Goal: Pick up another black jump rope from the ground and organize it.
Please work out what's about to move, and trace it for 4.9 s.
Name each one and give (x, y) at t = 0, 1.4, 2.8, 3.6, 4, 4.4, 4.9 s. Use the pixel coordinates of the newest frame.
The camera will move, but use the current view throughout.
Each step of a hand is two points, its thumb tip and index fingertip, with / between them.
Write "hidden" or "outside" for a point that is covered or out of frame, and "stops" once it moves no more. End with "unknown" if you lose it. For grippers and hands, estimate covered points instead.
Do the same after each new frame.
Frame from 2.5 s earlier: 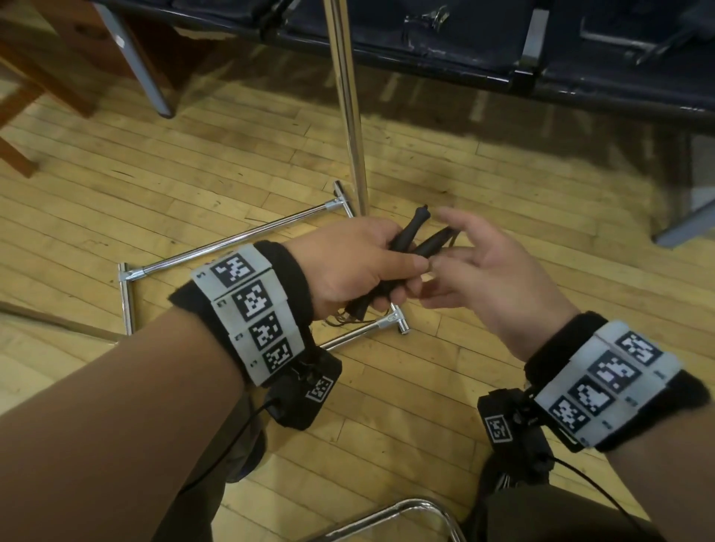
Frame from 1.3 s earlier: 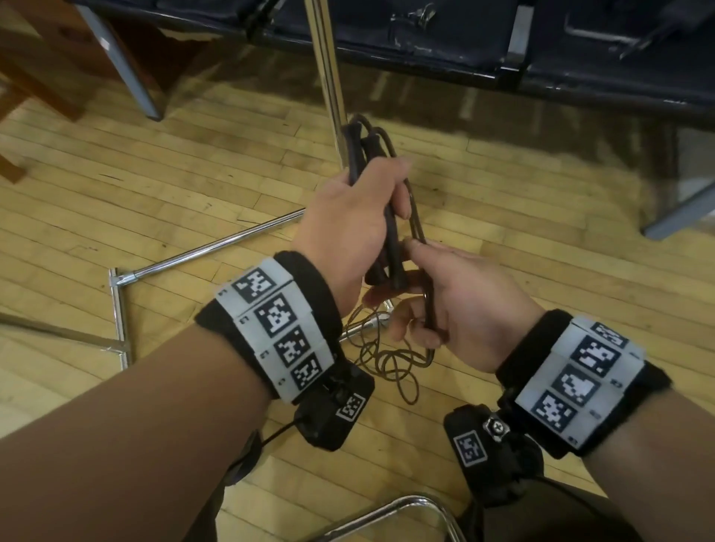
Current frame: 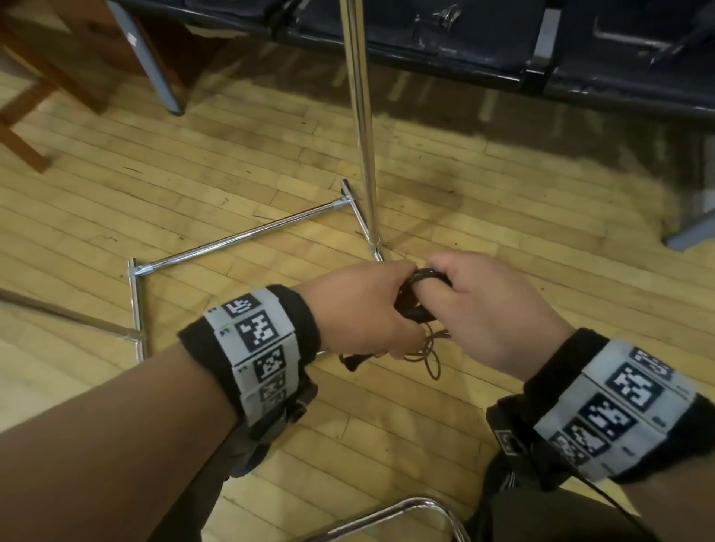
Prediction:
black jump rope: (409, 304) (406, 291) (481, 284) (474, 320) (414, 242) (420, 302) (434, 335)
left hand: (418, 338)/(421, 308) (391, 295)/(395, 287) (483, 305)/(470, 314) (468, 342)/(461, 345) (409, 260)/(399, 266) (402, 312)/(398, 314) (416, 336)/(410, 332)
right hand: (418, 278)/(424, 304) (435, 292)/(433, 301) (472, 243)/(463, 270) (467, 265)/(469, 290) (423, 296)/(438, 324) (420, 329)/(440, 332) (418, 337)/(415, 289)

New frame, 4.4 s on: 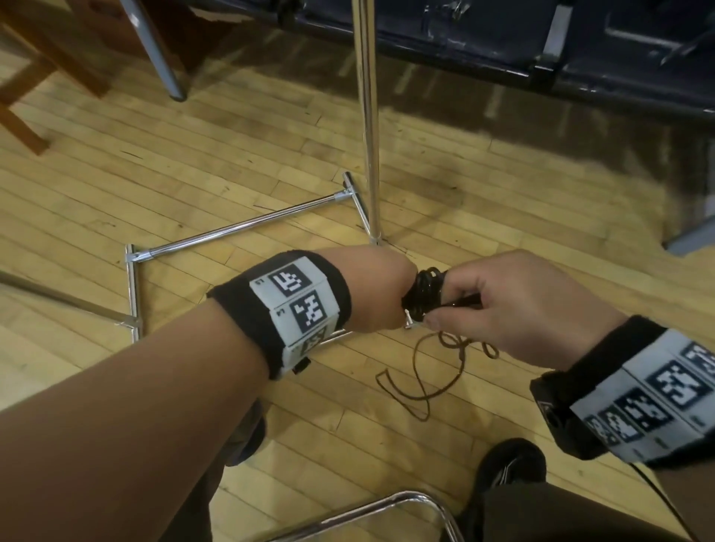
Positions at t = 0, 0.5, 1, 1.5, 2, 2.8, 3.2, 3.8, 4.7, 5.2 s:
black jump rope: (422, 295) (435, 328) (447, 283) (430, 280) (449, 332) (375, 183) (397, 281) (452, 351) (440, 198) (397, 224)
left hand: (404, 305)/(399, 307) (416, 330)/(410, 326) (439, 317)/(420, 313) (413, 295)/(402, 292) (422, 336)/(414, 335) (387, 212)/(378, 226) (374, 293)/(373, 288) (424, 373)/(417, 368) (456, 240)/(444, 250) (380, 252)/(381, 252)
right hand: (422, 322)/(442, 325) (420, 330)/(418, 282) (438, 283)/(436, 286) (428, 320)/(442, 293) (455, 286)/(456, 293) (414, 305)/(408, 327) (439, 329)/(464, 348) (454, 263)/(493, 302) (460, 214)/(460, 271) (417, 301)/(435, 332)

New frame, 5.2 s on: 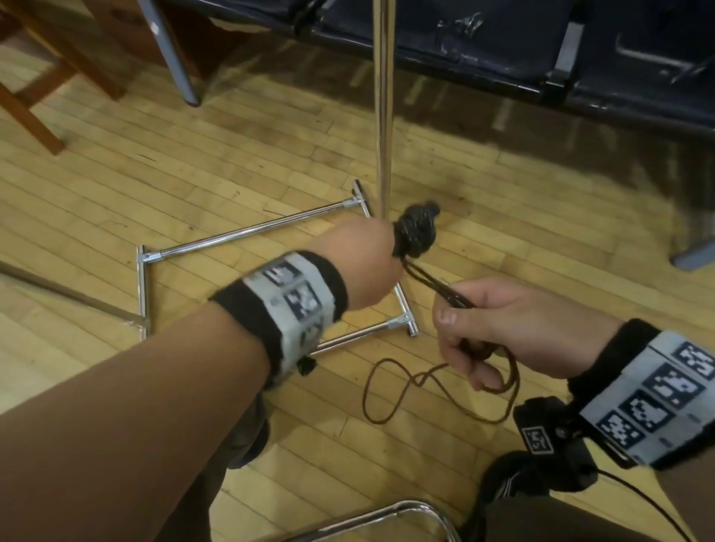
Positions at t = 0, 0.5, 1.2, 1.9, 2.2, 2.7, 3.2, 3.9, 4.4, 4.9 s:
black jump rope: (411, 235) (453, 350) (426, 222) (478, 343) (452, 251) (413, 311) (475, 305) (404, 189) (438, 335) (454, 348)
left hand: (392, 261)/(393, 262) (428, 365)/(425, 359) (420, 272)/(415, 264) (443, 357)/(436, 364) (437, 286)/(426, 284) (394, 318)/(388, 323) (458, 333)/(448, 335) (412, 233)/(410, 238) (401, 331)/(399, 335) (415, 363)/(417, 364)
right hand: (430, 311)/(447, 342) (485, 306)/(490, 318) (452, 346)/(449, 360) (472, 287)/(479, 300) (452, 282)/(463, 328) (419, 315)/(429, 327) (482, 287)/(476, 297) (414, 308)/(410, 320) (454, 328)/(452, 329) (460, 319)/(441, 316)

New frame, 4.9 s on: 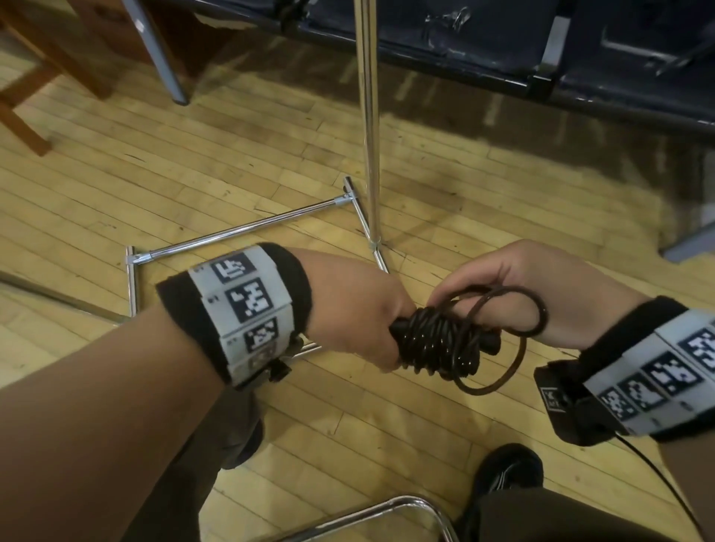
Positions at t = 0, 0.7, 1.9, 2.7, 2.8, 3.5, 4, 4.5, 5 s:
black jump rope: (440, 342) (459, 229) (447, 227) (421, 225) (404, 213) (422, 231) (407, 258) (406, 228) (403, 196)
left hand: (402, 357)/(404, 358) (438, 304)/(434, 304) (443, 248)/(452, 241) (432, 225)/(423, 237) (422, 215)/(410, 225) (438, 249)/(422, 232) (424, 293)/(424, 225) (439, 258)/(413, 213) (436, 223)/(407, 160)
right hand: (446, 312)/(427, 310) (463, 276)/(426, 263) (487, 223)/(462, 214) (426, 280)/(407, 280) (425, 274)/(410, 283) (424, 274)/(411, 280) (428, 288)/(417, 296) (450, 251)/(448, 282) (440, 251)/(424, 261)

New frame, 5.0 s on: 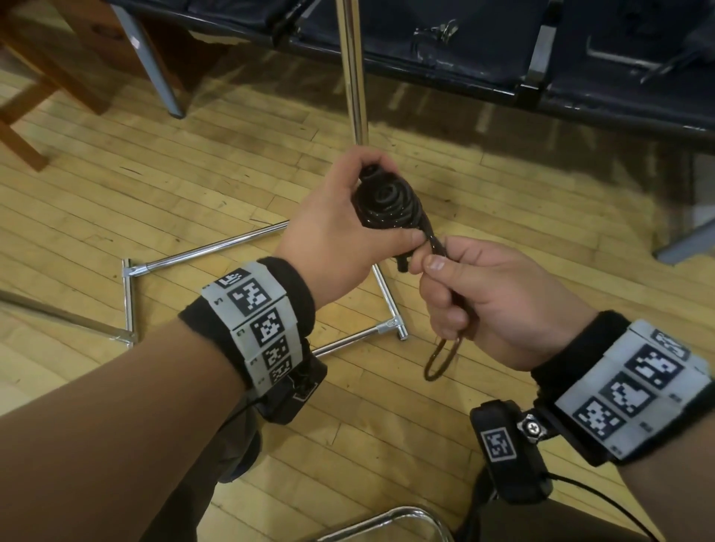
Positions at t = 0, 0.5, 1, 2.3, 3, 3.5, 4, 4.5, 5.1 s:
black jump rope: (389, 208) (398, 203) (417, 239) (433, 292) (425, 243) (425, 239) (424, 246) (424, 257) (427, 262)
left hand: (422, 234)/(392, 173) (433, 217)/(382, 174) (425, 272)/(411, 222) (449, 300)/(447, 303) (432, 238)/(426, 253) (430, 203)/(426, 248) (423, 198)/(433, 253) (427, 211)/(431, 263) (435, 213)/(443, 272)
right hand: (427, 262)/(411, 272) (450, 211)/(392, 260) (438, 238)/(431, 275) (442, 302)/(423, 292) (461, 223)/(426, 220) (465, 216)/(437, 230) (473, 227)/(449, 209) (470, 239)/(444, 221) (478, 225)/(454, 207)

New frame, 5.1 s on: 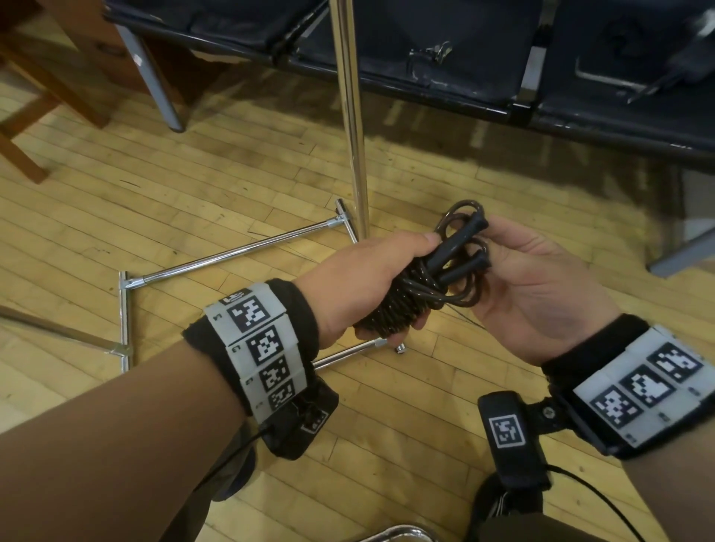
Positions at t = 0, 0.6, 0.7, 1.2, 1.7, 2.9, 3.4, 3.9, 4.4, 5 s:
black jump rope: (422, 279) (418, 298) (416, 304) (406, 332) (397, 348) (421, 320) (426, 302) (432, 303) (433, 317) (413, 327)
left hand: (430, 233)/(437, 289) (438, 253)/(422, 306) (435, 265)/(412, 310) (438, 312)/(402, 333) (446, 336)/(432, 333) (423, 324)/(404, 343) (451, 313)/(433, 301) (464, 305)/(455, 318) (469, 337)/(449, 334) (452, 306)/(417, 333)
right hand: (471, 244)/(447, 227) (468, 247)/(437, 243) (461, 247)/(431, 246) (427, 275)/(429, 297) (444, 248)/(444, 294) (427, 274)/(436, 319) (519, 206)/(505, 240) (469, 237)/(477, 197) (453, 243)/(417, 260) (432, 265)/(426, 288)

